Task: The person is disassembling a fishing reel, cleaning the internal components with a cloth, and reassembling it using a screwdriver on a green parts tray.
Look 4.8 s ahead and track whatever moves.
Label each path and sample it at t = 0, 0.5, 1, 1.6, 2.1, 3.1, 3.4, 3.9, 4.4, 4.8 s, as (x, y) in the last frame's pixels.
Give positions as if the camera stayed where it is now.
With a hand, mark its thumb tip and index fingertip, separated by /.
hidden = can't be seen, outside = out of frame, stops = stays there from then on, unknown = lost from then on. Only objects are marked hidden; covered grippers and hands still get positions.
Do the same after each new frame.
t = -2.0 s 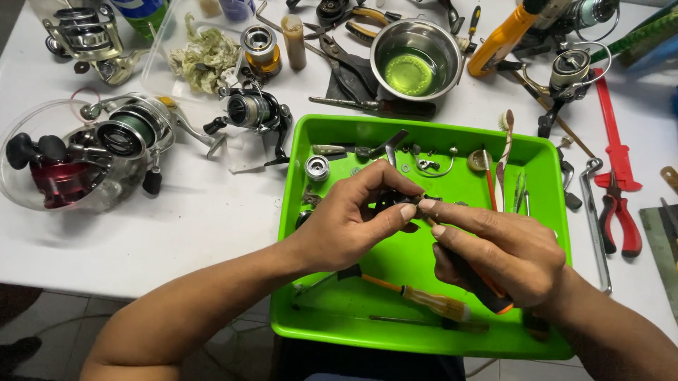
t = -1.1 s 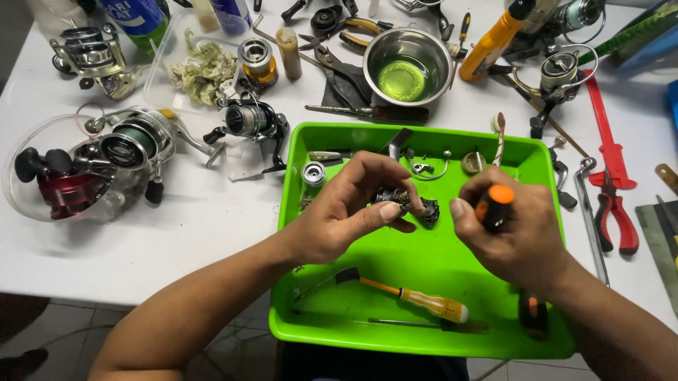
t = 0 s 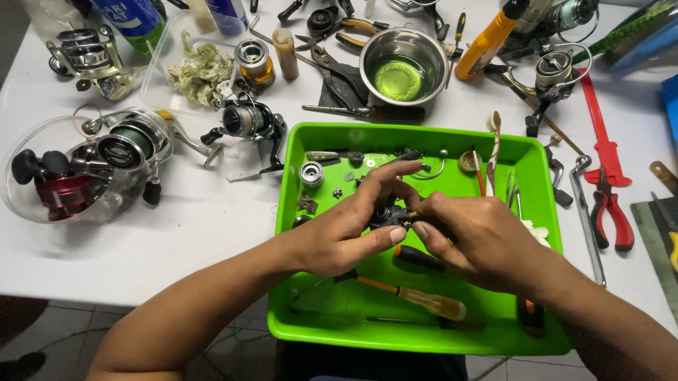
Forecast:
dark reel body with T-shaped foot: (389, 215) (393, 226) (396, 229) (387, 222) (380, 216) (362, 230) (361, 230) (369, 186) (376, 172) (360, 158)
brass pinion gear shaft: (410, 218) (407, 230) (412, 229) (441, 226) (438, 224) (457, 224) (447, 224) (478, 165) (474, 144) (486, 136)
small silver metal sleeve: hidden hidden hidden (444, 226) (441, 224) (462, 224) (453, 224) (483, 165) (480, 144) (491, 137)
left hand: (402, 233)/(417, 165) (405, 247)/(414, 196) (410, 245)/(418, 201) (404, 249)/(419, 188) (392, 246)/(407, 196) (354, 233)/(399, 191) (348, 221)/(403, 189) (357, 172)/(393, 153) (367, 157)/(382, 148) (353, 135)/(352, 141)
right hand: (418, 232)/(416, 219) (418, 232)/(415, 232) (427, 223)/(428, 238) (457, 218)/(453, 241) (457, 216)/(446, 236) (483, 222)/(469, 222) (472, 220)/(453, 232) (497, 162)/(477, 174) (490, 137)/(487, 150) (505, 134)/(485, 145)

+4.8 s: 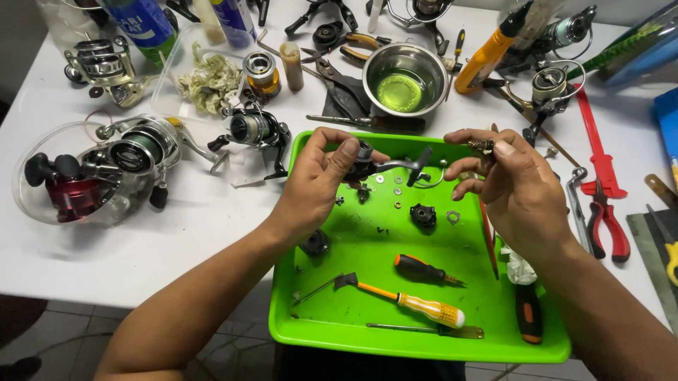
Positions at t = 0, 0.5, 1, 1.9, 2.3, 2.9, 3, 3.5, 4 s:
dark reel body with T-shaped foot: (361, 165) (357, 179) (352, 193) (354, 226) stops
brass pinion gear shaft: (482, 146) (468, 158) (456, 165) (422, 205) (410, 215) (412, 216) (413, 216) (412, 216) (403, 201)
small silver metal sleeve: (486, 147) (473, 158) (462, 165) (428, 205) (415, 214) (416, 216) (416, 217) (417, 216) (398, 201)
small black ring: hidden hidden hidden hidden hidden (426, 219) (426, 217) (429, 215) (450, 209)
left hand: (355, 143)/(354, 149) (355, 156)/(358, 144) (355, 165)/(363, 165) (366, 200)/(370, 194) (370, 213)/(373, 200) (400, 221)/(405, 214) (400, 222)/(403, 215) (397, 218)/(399, 215) (390, 203)/(399, 197)
right hand: (499, 145)/(481, 155) (488, 153)/(461, 155) (475, 158)/(457, 172) (441, 201)/(429, 208) (417, 220)/(416, 210) (423, 230)/(422, 208) (418, 227)/(418, 205) (429, 219)/(425, 200) (466, 209)/(443, 199)

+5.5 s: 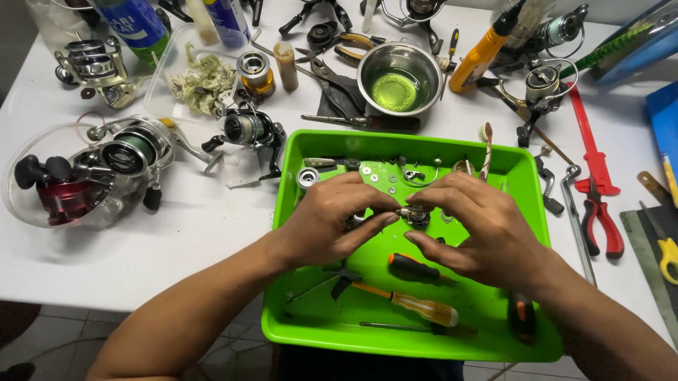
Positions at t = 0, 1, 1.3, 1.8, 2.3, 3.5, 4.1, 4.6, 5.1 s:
small silver metal sleeve: (416, 215) (410, 223) (416, 226) (418, 220) (412, 224) (407, 245) stops
right hand: (406, 236)/(415, 203) (406, 236)/(412, 211) (408, 235)/(414, 211) (419, 230)/(426, 210) (409, 231)/(417, 213) (419, 255)/(414, 235) (409, 234)/(409, 213) (413, 222)/(406, 210) (412, 224)/(406, 214)

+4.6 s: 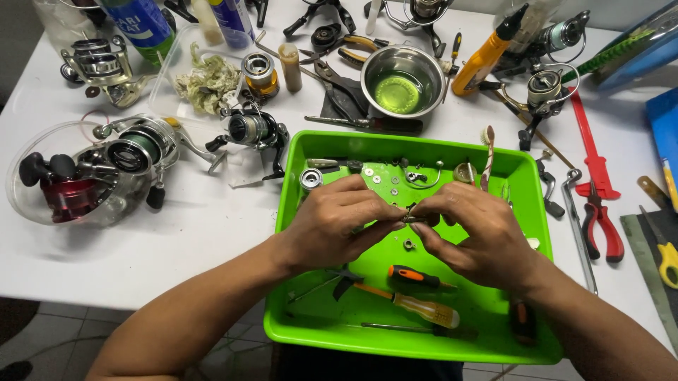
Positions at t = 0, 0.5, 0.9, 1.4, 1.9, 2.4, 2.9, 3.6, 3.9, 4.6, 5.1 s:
brass pinion gear shaft: (412, 219) (411, 222) (410, 222) (413, 229) (416, 231) (415, 231) (410, 222) (408, 212) (397, 195) (398, 189) (404, 200)
crumpled white tissue: (532, 243) (532, 243) (532, 243) (532, 243) (532, 243) (532, 243) (532, 243) (532, 243) (532, 243) (520, 261) (522, 216)
left hand: (400, 219)/(405, 216) (402, 224)/(408, 220) (400, 226)/(406, 221) (401, 231)/(410, 230) (401, 230)/(415, 227) (401, 232)/(414, 227) (399, 223)/(410, 217) (397, 214)/(405, 206) (386, 202)/(386, 194) (387, 195)/(386, 194) (389, 203)/(390, 205)
right hand: (414, 223)/(408, 211) (414, 224)/(408, 214) (420, 222)/(411, 215) (422, 225)/(409, 220) (424, 237)/(413, 225) (424, 231)/(418, 225) (422, 221)/(416, 217) (417, 221)/(412, 203) (442, 243)/(443, 220) (516, 274)/(528, 241) (522, 216)/(522, 212)

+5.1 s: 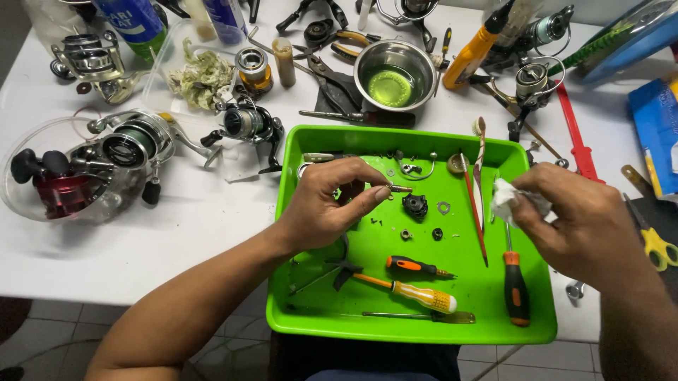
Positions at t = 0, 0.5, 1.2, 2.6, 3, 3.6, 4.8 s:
brass pinion gear shaft: (399, 188) (403, 197) (390, 202) (437, 158) (435, 163) (413, 179) hidden
crumpled white tissue: (513, 201) (455, 186) (388, 195) (437, 163) (439, 167) (429, 187) (402, 179)
right hand: (512, 203)/(513, 199) (465, 188)/(463, 176) (398, 195)/(404, 193) (437, 172)/(437, 166) (437, 171)/(427, 168) (423, 188)/(414, 194) (402, 192)/(400, 189)

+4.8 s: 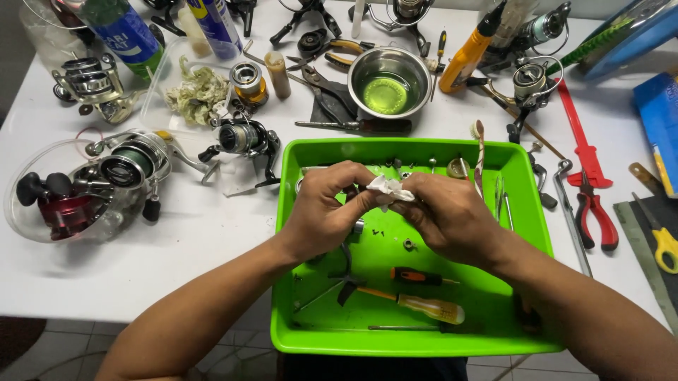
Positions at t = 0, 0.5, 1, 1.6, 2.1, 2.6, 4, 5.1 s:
brass pinion gear shaft: hidden hidden (412, 181) (408, 190) (403, 193) (402, 189) (397, 192) hidden
crumpled white tissue: (390, 192) (395, 192) (396, 189) (393, 186) (386, 190) (384, 188) (389, 189) (351, 180)
left hand: (388, 189)/(389, 190) (389, 195)/(398, 186) (392, 196)/(394, 191) (395, 198)/(387, 190) (390, 199)/(390, 187) (381, 189)/(387, 183) (386, 194)/(386, 185) (347, 173)/(355, 168)
right hand: (398, 201)/(395, 197) (401, 195)/(413, 205) (420, 196)/(419, 188) (410, 197)/(403, 184) (407, 199)/(400, 186) (406, 195)/(400, 181) (397, 204)/(401, 175) (431, 253)/(429, 234)

